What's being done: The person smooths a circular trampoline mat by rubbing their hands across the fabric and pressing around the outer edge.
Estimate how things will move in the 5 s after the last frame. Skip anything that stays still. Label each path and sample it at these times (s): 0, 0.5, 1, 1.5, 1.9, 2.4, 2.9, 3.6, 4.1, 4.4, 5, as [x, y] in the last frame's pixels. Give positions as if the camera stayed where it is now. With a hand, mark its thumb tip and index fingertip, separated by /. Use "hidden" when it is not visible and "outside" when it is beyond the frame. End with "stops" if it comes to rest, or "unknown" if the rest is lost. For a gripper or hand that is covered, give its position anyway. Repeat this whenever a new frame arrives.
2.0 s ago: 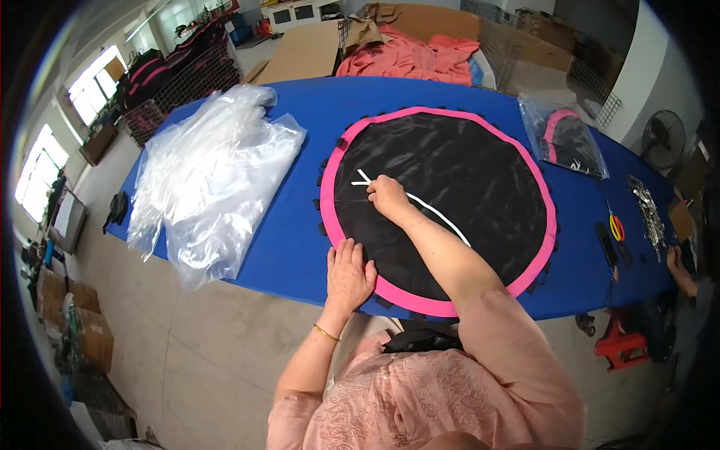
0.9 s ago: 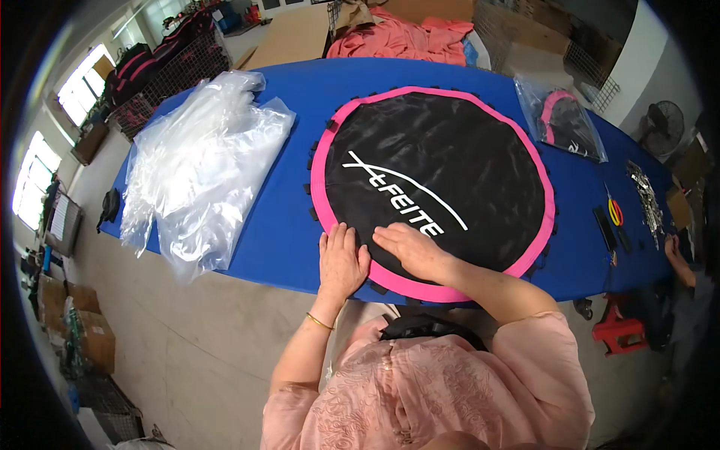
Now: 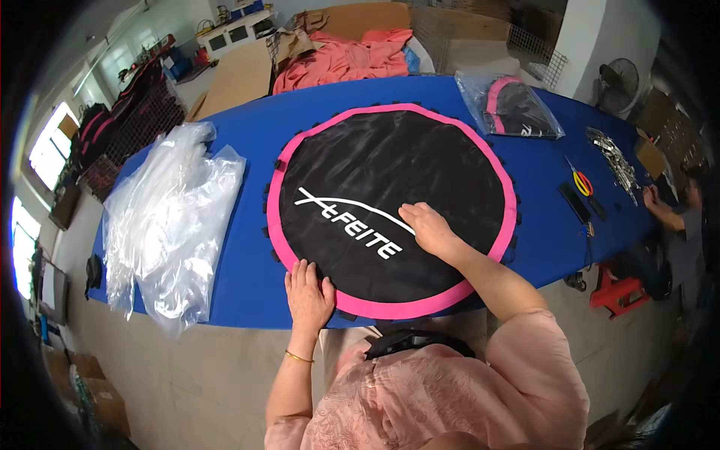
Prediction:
right hand: [415, 221]/[404, 211] [428, 185]/[422, 179] [350, 203]/[346, 198] [402, 178]/[398, 172] [345, 181]/[341, 173] [337, 193]/[328, 181] [377, 207]/[365, 195] [417, 223]/[409, 217] [362, 212]/[350, 201] [306, 232]/[294, 224] [300, 222]/[284, 215]

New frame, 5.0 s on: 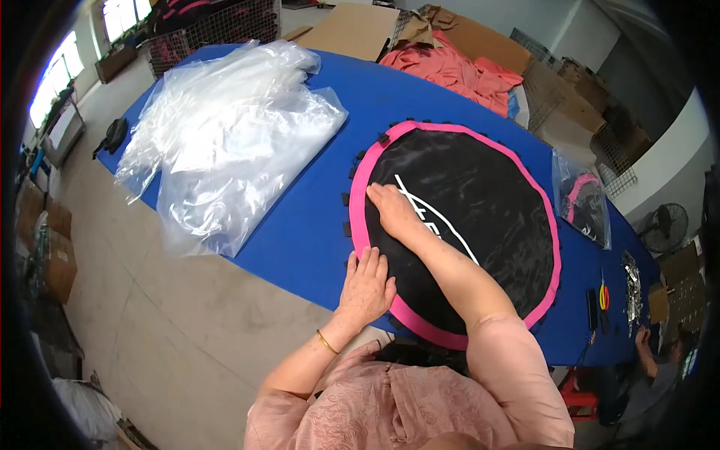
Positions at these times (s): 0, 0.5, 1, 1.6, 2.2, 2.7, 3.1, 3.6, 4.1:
left hand: [391, 279]/[382, 256] [391, 279]/[382, 254] [387, 277]/[380, 263] [381, 276]/[376, 257] [380, 277]/[377, 260] [383, 277]/[379, 258] [418, 312]/[405, 281] [423, 322]/[427, 303] [425, 291]/[419, 266]
right hand: [384, 208]/[370, 191] [379, 238]/[377, 235] [409, 293]/[391, 272] [500, 300]/[494, 286] [518, 290]/[526, 276] [512, 271]/[522, 253] [509, 242]/[513, 233] [432, 298]/[425, 280] [516, 296]/[524, 283]

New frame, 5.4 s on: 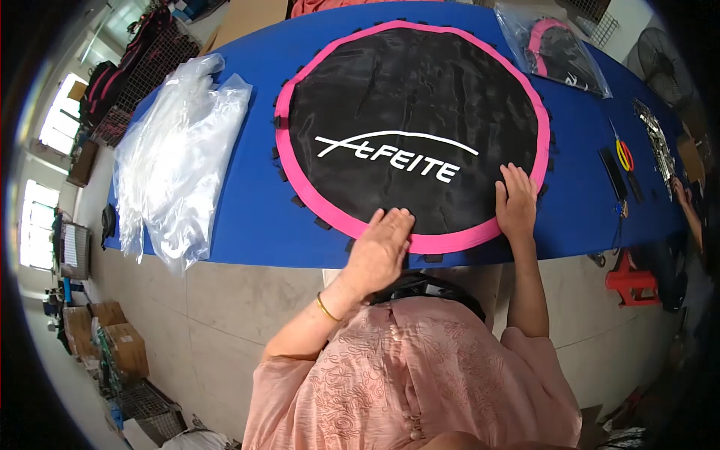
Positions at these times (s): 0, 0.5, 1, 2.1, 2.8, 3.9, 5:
left hand: [402, 239]/[406, 213] [400, 244]/[408, 221] [405, 245]/[414, 224] [335, 193]/[331, 175] [338, 194]/[330, 175] [310, 151]/[306, 134] [346, 199]/[340, 178]

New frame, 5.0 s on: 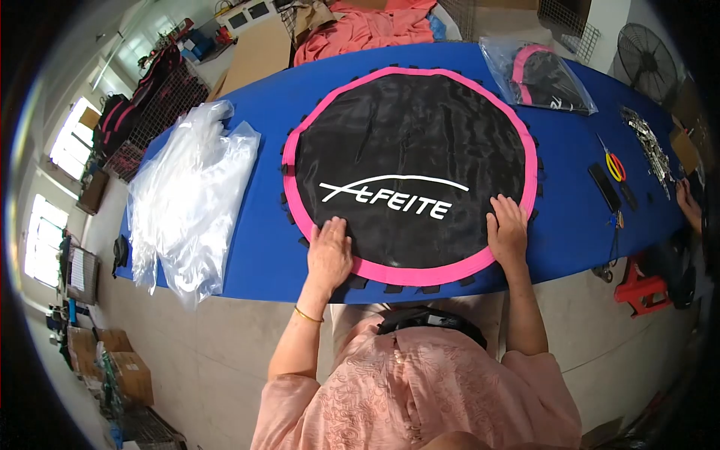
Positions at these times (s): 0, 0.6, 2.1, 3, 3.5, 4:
left hand: [349, 240]/[343, 220] [397, 264]/[399, 241] [410, 261]/[411, 237] [379, 258]/[372, 239] stops
right hand: [491, 215]/[495, 200] [491, 216]/[495, 199] [490, 216]/[495, 200] [434, 253]/[427, 247] [464, 171]/[451, 154] [425, 171]/[408, 156]

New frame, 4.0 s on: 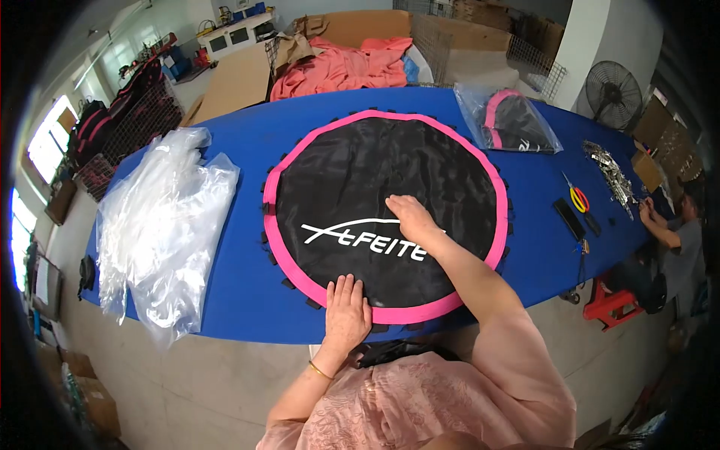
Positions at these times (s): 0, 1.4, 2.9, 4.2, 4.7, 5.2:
right hand: [404, 215]/[387, 200] [393, 198]/[380, 187] [392, 183]/[388, 178] [408, 207]/[396, 196] [376, 196]/[370, 189] [458, 203]/[451, 194]

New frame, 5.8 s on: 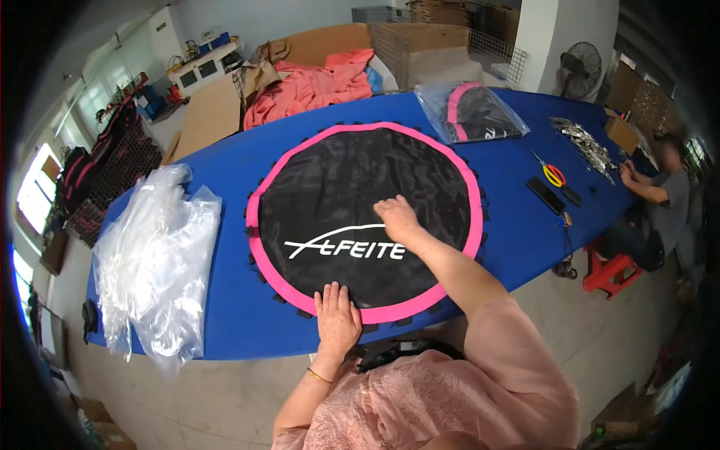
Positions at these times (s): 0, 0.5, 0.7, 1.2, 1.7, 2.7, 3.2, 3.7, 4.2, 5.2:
round black trampoline mat with pink edge: [364, 216] [364, 216] [364, 216] [364, 216] [364, 216] [363, 219] [362, 222] [354, 224] [346, 226] [346, 226]
right hand: [387, 217]/[378, 208] [358, 212]/[346, 201] [347, 217]/[333, 207] [322, 233]/[307, 222] [373, 226]/[357, 214] [365, 249]/[342, 242] [371, 277]/[345, 271] [303, 267]/[280, 263] [283, 242]/[265, 233] [291, 257]/[272, 251]

